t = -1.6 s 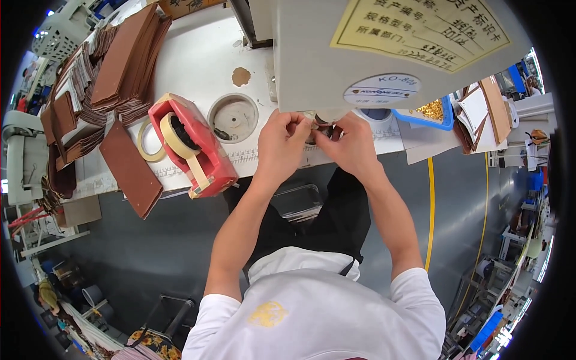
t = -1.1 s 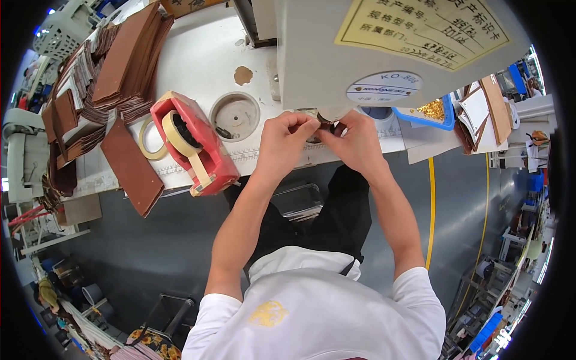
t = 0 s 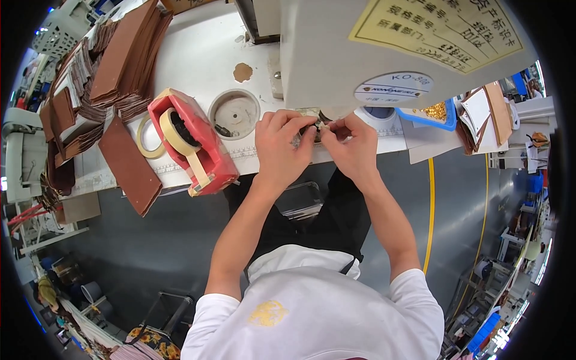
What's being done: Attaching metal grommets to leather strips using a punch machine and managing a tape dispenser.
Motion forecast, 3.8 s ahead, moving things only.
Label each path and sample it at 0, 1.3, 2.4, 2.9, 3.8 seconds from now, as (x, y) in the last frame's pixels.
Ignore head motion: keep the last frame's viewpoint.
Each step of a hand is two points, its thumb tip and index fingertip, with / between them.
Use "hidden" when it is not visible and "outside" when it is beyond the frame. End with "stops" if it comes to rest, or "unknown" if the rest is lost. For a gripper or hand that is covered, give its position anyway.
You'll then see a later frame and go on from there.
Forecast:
small scrap of masking tape: (318, 125) (346, 186) (324, 238) hidden hidden
metal thread snips: hidden (355, 126) (355, 126) (355, 126) (353, 113)
left hand: (310, 131)/(311, 122) (337, 195)/(338, 182) (317, 245)/(319, 238) (311, 230)/(316, 222) (287, 235)/(289, 231)
right hand: (326, 132)/(330, 127) (350, 196)/(354, 192) (327, 240)/(329, 233) (326, 238)/(323, 229) (348, 112)/(352, 104)

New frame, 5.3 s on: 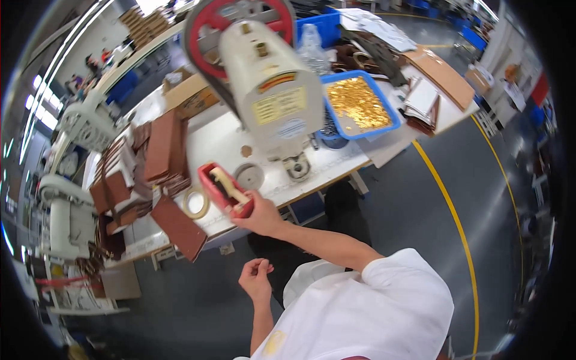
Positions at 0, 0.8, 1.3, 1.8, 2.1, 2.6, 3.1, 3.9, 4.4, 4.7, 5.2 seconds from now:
red tape dispenser: (225, 190) (310, 231) (231, 183) (216, 148) (212, 152) (215, 161) stops
wide cream masking tape roll: (222, 183) (310, 218) (229, 172) (216, 138) (213, 143) (216, 134) (217, 141) (207, 164) (223, 227) (216, 224) (220, 226)
black plastic tape hub: (219, 185) (307, 223) (226, 175) (214, 141) (210, 146) (213, 137) (214, 144) (206, 164) (221, 232) (213, 228) (218, 229)
left hand: (264, 260)/(262, 260) (300, 243)/(299, 238) (280, 257)/(282, 259) (243, 279)/(242, 278) (249, 268)/(249, 268) (239, 187)/(228, 177) (237, 172)/(231, 165) (202, 178)/(188, 169) (214, 209)/(222, 204) (194, 208)/(206, 205) (189, 214)/(209, 206)
right hand: (234, 220)/(245, 195) (330, 263)/(339, 233) (249, 211)/(260, 183) (221, 170)/(235, 148) (219, 166)/(231, 146) (214, 142)/(222, 135) (215, 149)/(224, 141) (214, 163)/(216, 158) (237, 224)/(232, 215) (245, 221)/(245, 218) (243, 228)/(247, 225)

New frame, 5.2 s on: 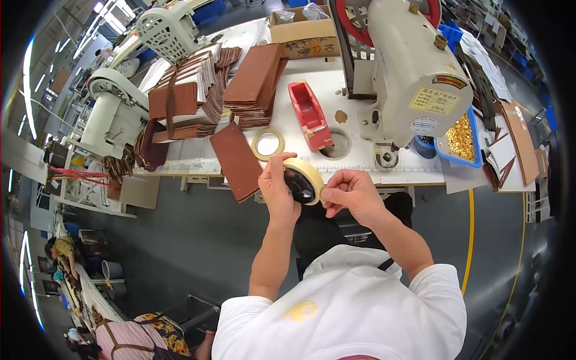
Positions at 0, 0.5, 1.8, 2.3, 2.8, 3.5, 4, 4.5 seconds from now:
wide cream masking tape roll: (301, 182) (314, 178) (321, 185) (321, 191) (333, 201) (354, 213) (327, 222) (323, 237)
narrow yellow tape roll: (267, 144) (267, 144) (267, 144) (267, 144) (267, 144) (276, 143) (302, 188) (303, 200)
black plastic tape hub: (299, 184) (314, 178) (320, 185) (319, 191) (307, 192) (343, 187) (315, 187) (311, 208)
left hand: (270, 156)/(293, 155) (289, 169)/(302, 159) (290, 176)/(302, 170) (291, 179)/(307, 174) (287, 178)/(298, 173) (281, 161)/(281, 156) (287, 208)/(307, 191) (272, 210)/(302, 174)
right hand: (322, 193)/(325, 192) (321, 188)/(322, 174) (329, 180)/(330, 172) (331, 179)/(323, 174) (323, 183)/(327, 180) (350, 200)/(354, 190) (317, 215)/(322, 206) (316, 229)/(316, 223)

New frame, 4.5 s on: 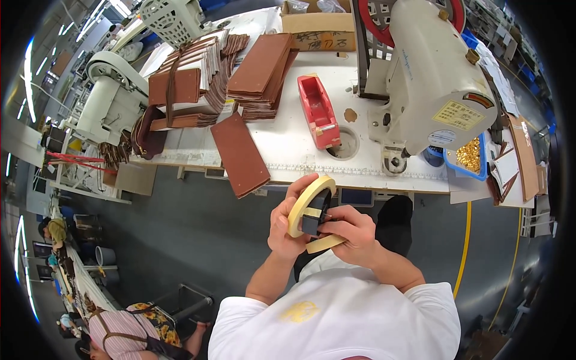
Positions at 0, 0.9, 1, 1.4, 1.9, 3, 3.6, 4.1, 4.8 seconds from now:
wide cream masking tape roll: (327, 243) (314, 268) (316, 261) (321, 248) (321, 244) (344, 230) (349, 225) (347, 222) (351, 227)
narrow yellow tape roll: (310, 205) (291, 206) (297, 211) (306, 211) (295, 200) (316, 208) (322, 208) (323, 205) (326, 206)
black plastic tape hub: (316, 212) (299, 242) (303, 231) (315, 218) (311, 210) (325, 211) stops
left hand: (276, 214)/(310, 175) (244, 206)/(272, 177) (254, 220)/(280, 181) (295, 245)/(302, 182) (292, 229)/(287, 174) (306, 230)/(312, 175) (302, 206)/(318, 171) (314, 198)/(319, 172) (323, 213)/(318, 181)
right hand: (319, 234)/(321, 228) (317, 256)/(309, 253) (317, 251)/(311, 246) (324, 239)/(317, 232) (324, 234)/(319, 230) (340, 210)/(342, 192) (344, 201)/(349, 191) (340, 201)/(346, 192) (342, 207)/(351, 200)

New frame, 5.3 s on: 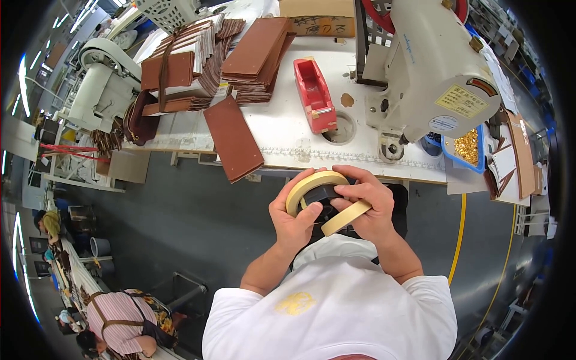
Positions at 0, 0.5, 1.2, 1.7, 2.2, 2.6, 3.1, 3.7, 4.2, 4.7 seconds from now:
wide cream masking tape roll: (347, 218) (342, 221) (350, 219) (351, 207) (335, 136) (327, 139) (324, 139) (326, 140) (329, 141) (325, 143)
narrow yellow tape roll: (317, 193) (316, 195) (321, 206) (324, 195) (300, 80) (307, 79) stops
black plastic tape hub: (321, 201) (321, 204) (328, 214) (327, 200) (304, 80) (312, 81) stops
left hand: (320, 205)/(310, 168) (318, 210)/(309, 171) (322, 216)/(317, 182) (328, 202)/(322, 178) (300, 73)/(295, 75) (312, 77)/(301, 78) (312, 74)/(300, 81) (316, 86)/(298, 87) (296, 72)/(292, 74) (311, 122)/(318, 123)
right hand: (333, 202)/(338, 188) (336, 200)/(339, 190) (337, 204)/(343, 182) (337, 194)/(341, 170) (328, 118)/(338, 105) (322, 123)/(330, 106) (321, 122)/(327, 106) (324, 124)/(329, 106) (329, 129)/(331, 107) (326, 124)/(322, 117)

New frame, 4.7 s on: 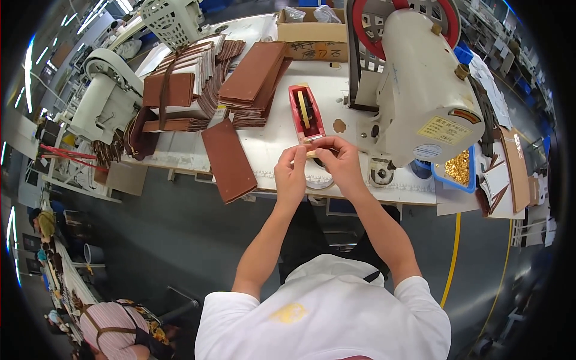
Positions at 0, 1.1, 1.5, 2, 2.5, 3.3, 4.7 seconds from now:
wide cream masking tape roll: (316, 168) (297, 130) (299, 130) (295, 127) (297, 128) (297, 128) hidden
narrow yellow tape roll: (303, 109) (310, 108) (312, 109) (313, 112) (315, 112) (315, 112) (307, 108)
left hand: (303, 149)/(310, 149) (313, 111)/(310, 112) (316, 111)/(312, 114) (316, 106)/(311, 112) (314, 105)/(310, 112) (316, 107)/(312, 110) (318, 144)/(310, 138)
right hand: (317, 150)/(314, 144) (312, 97)/(307, 91) (313, 95)/(307, 93) (312, 98)/(312, 96) (310, 94)/(307, 94) (313, 96)/(313, 95) (325, 139)/(331, 132)

